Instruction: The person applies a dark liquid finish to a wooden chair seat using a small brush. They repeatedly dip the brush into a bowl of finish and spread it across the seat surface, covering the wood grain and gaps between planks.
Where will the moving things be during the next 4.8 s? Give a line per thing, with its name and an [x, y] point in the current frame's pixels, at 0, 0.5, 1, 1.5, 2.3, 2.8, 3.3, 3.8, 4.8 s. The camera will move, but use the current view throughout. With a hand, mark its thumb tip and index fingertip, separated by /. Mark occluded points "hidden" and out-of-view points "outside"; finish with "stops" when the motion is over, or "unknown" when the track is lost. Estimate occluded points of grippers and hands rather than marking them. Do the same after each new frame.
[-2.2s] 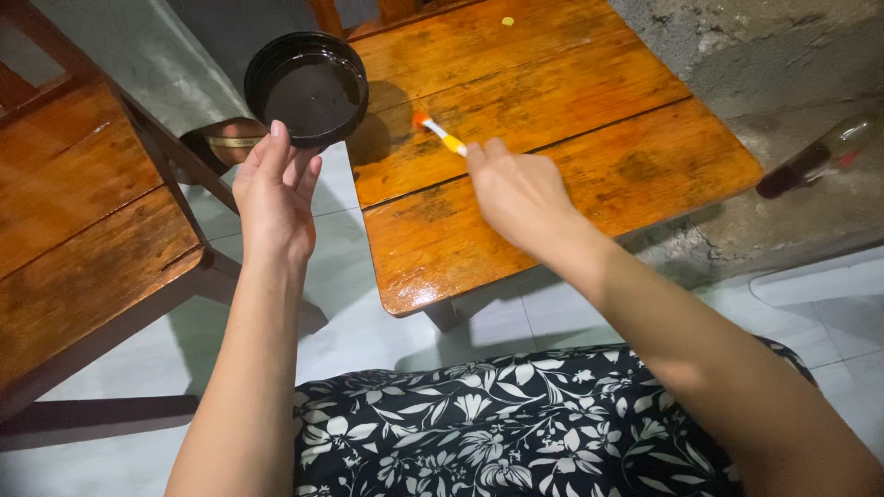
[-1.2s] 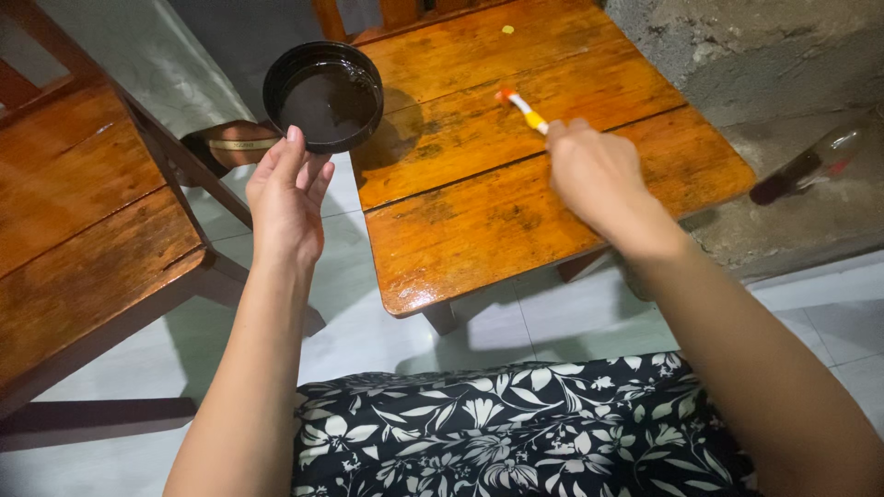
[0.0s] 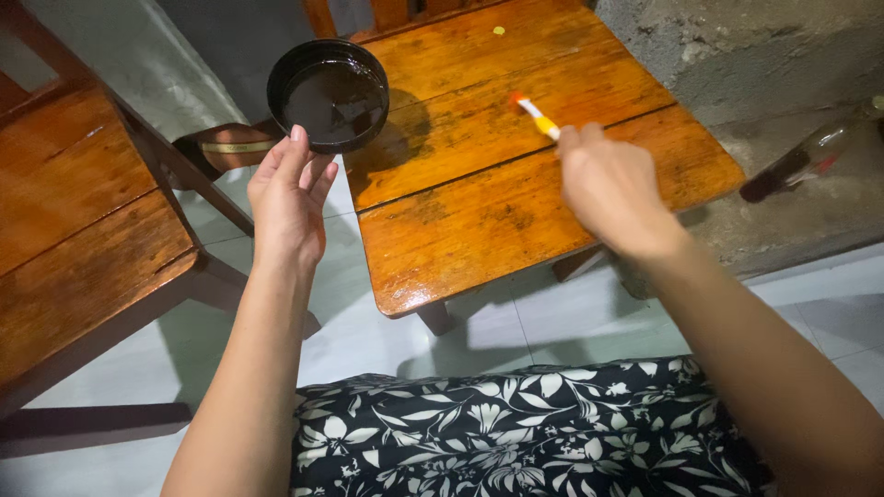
round black bowl: [327, 97] [348, 98] [420, 111] [440, 117] [379, 107] [346, 102] [327, 101] [320, 100] [317, 100]
yellow and white toothbrush: [541, 120] [566, 111] [513, 133] [510, 170] [553, 102] [498, 113] [465, 122] [501, 110] [455, 133]
left hand: [296, 130]/[306, 138] [310, 134]/[322, 136] [374, 150]/[386, 141] [390, 155]/[403, 141] [339, 139]/[350, 145] [310, 141]/[321, 144] [293, 138]/[305, 142] [286, 138]/[298, 144] [282, 137]/[296, 141]
right hand: [576, 156]/[575, 144] [593, 141]/[593, 135] [574, 169]/[555, 151] [570, 192]/[546, 167] [572, 123]/[571, 112] [527, 141]/[532, 143] [501, 155]/[496, 153] [533, 140]/[530, 136] [492, 171]/[485, 163]

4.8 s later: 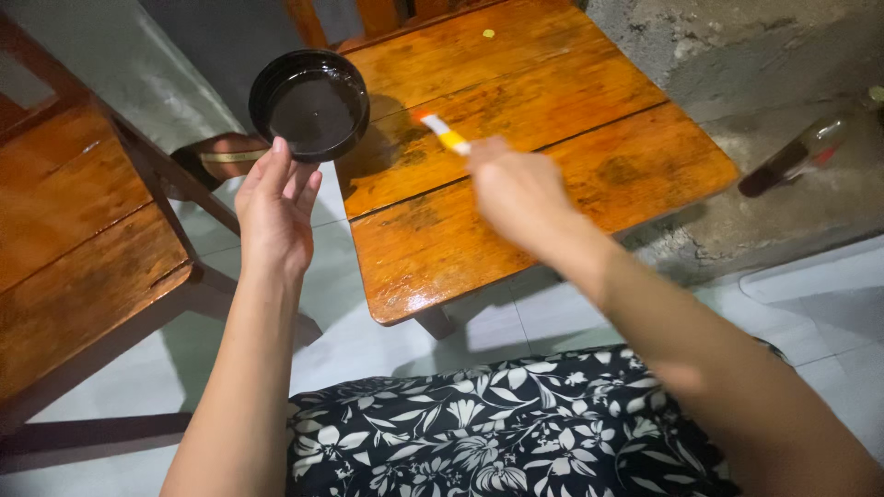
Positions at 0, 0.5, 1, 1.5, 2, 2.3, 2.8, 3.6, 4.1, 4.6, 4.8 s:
round black bowl: [309, 106] [310, 108] [320, 107] [321, 109] [326, 107] [328, 108] [337, 107] [344, 104] [351, 104] stops
yellow and white toothbrush: [449, 137] [516, 104] [475, 135] [583, 90] [536, 100] [604, 79] [542, 114] [554, 114] [558, 99] [615, 83] [560, 97]
left hand: [275, 144]/[290, 147] [277, 144]/[289, 148] [286, 143]/[298, 147] [288, 145]/[299, 148] [291, 145]/[302, 147] [292, 144]/[304, 148] [301, 144]/[308, 149] [307, 142]/[319, 146] [316, 140]/[323, 146] [316, 139]/[325, 143] [318, 137]/[329, 141]
right hand: [487, 173]/[480, 166] [544, 133]/[544, 130] [515, 169]/[511, 161] [599, 114]/[602, 115] [566, 128]/[562, 124] [623, 108]/[624, 103] [570, 142]/[572, 138] [584, 146]/[586, 139] [592, 132]/[590, 125] [635, 118]/[636, 108] [594, 134]/[592, 131]

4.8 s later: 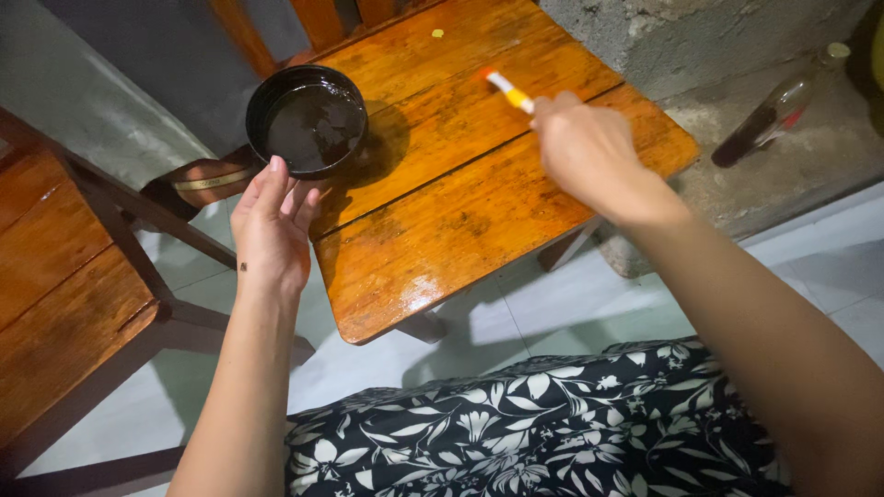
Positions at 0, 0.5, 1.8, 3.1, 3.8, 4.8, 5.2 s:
round black bowl: [307, 121] [310, 120] [323, 117] [320, 121] [330, 121] [361, 134] [396, 139]
yellow and white toothbrush: [512, 94] [580, 83] [559, 87] [552, 74] [529, 81] [462, 111] [449, 167]
left hand: [274, 162]/[287, 164] [278, 160]/[288, 164] [288, 156]/[299, 161] [287, 162]/[298, 165] [296, 161]/[306, 164] [329, 174]/[339, 170] [355, 180]/[367, 165]
right hand: [550, 126]/[548, 124] [607, 113]/[609, 109] [595, 118]/[597, 119] [584, 99]/[586, 96] [562, 104]/[561, 100] [508, 138]/[501, 122] [484, 175]/[497, 169]

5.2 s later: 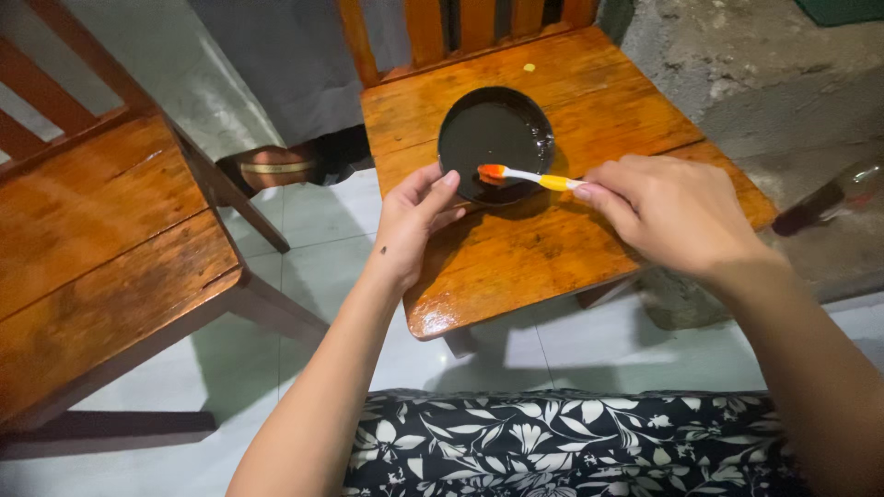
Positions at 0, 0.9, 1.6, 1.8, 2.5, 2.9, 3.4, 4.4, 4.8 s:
round black bowl: [495, 146] [453, 126] [398, 119] [400, 119] [412, 122] [413, 125] [415, 125] stops
yellow and white toothbrush: [547, 181] [571, 126] [562, 130] [576, 127] [552, 129] [603, 109] [581, 113] [597, 101] [557, 113]
left hand: [450, 178]/[458, 166] [418, 157]/[429, 162] [373, 150]/[379, 156] [374, 149]/[378, 158] [384, 154]/[392, 155] [385, 154]/[393, 154] [388, 156]/[395, 157] stops
right hand: [583, 194]/[592, 190] [603, 156]/[587, 170] [582, 151]/[577, 134] [598, 151]/[592, 135] [578, 153]/[568, 133] [621, 136]/[615, 118] [611, 143]/[595, 118] [616, 129]/[608, 108] [587, 142]/[571, 119]

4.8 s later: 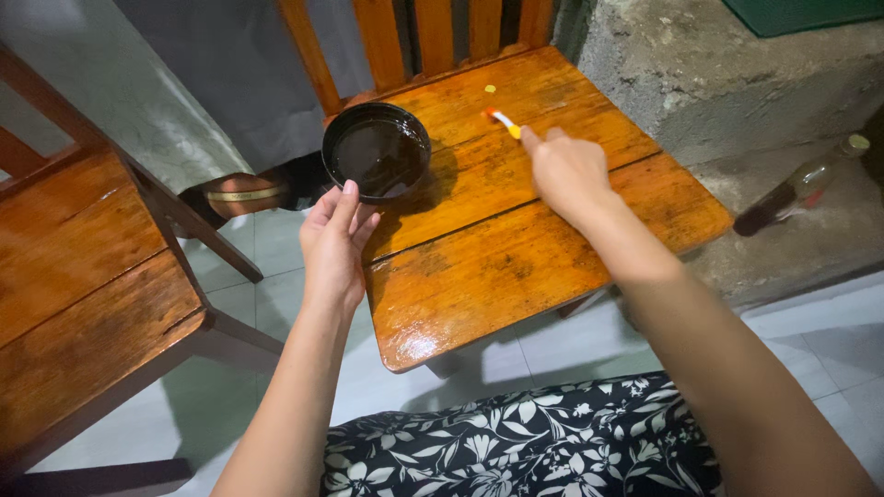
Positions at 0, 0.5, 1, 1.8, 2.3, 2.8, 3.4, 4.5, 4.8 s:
round black bowl: [376, 153] [379, 152] [380, 152] [386, 152] [405, 152] [426, 151] [415, 153] [402, 154] [403, 153]
yellow and white toothbrush: [512, 128] [553, 113] [551, 126] [573, 120] [520, 100] [496, 190] [502, 154] [597, 103] [595, 117]
left hand: [348, 185]/[358, 185] [351, 185]/[359, 183] [352, 187]/[362, 184] [357, 186]/[365, 184] [374, 181]/[381, 192] [392, 191]/[400, 175] [380, 187]/[393, 184] [369, 187]/[380, 180] [370, 187]/[382, 181]
right hand: [544, 156]/[528, 133] [580, 140]/[569, 120] [584, 156]/[563, 130] [606, 142]/[586, 121] [555, 132]/[541, 99] [543, 206]/[519, 183] [548, 171]/[529, 159] [619, 128]/[614, 126] [618, 140]/[614, 139]

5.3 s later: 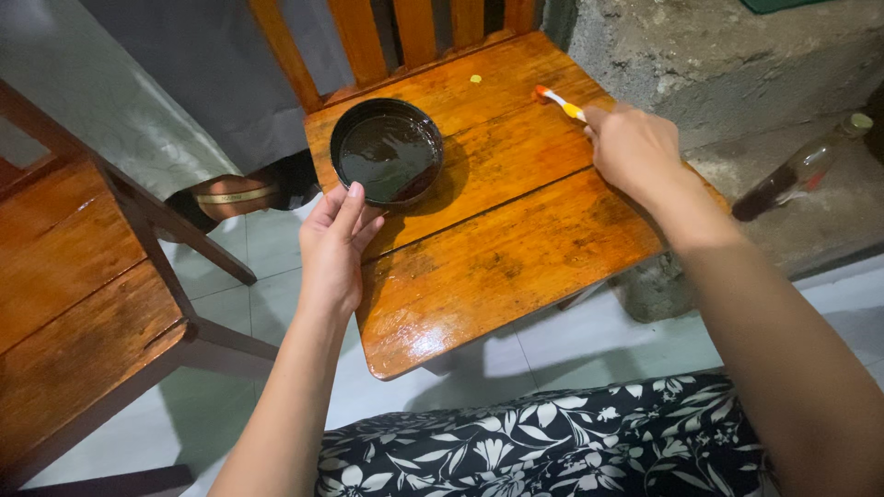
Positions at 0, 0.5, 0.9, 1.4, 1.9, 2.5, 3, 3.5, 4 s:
round black bowl: [387, 152] [379, 139] [385, 141] [391, 144] [396, 143] [393, 141] [389, 137] [383, 135] [362, 135]
yellow and white toothbrush: [569, 108] [575, 96] [596, 90] [579, 91] [626, 76] [630, 91] [609, 102] [596, 114] [644, 85]
left hand: [354, 187]/[368, 185] [346, 182]/[356, 177] [349, 183]/[362, 181] [356, 183]/[371, 181] [361, 180]/[374, 178] [359, 182]/[371, 178] [354, 180]/[367, 175] [351, 177]/[361, 174] [329, 177]/[340, 177]
right hand: [595, 128]/[590, 120] [605, 121]/[596, 114] [629, 115]/[619, 105] [608, 114]/[599, 109] [653, 107]/[643, 104] [658, 114]/[648, 108] [632, 126]/[633, 128] [624, 139]/[622, 137] [670, 122]/[664, 115]

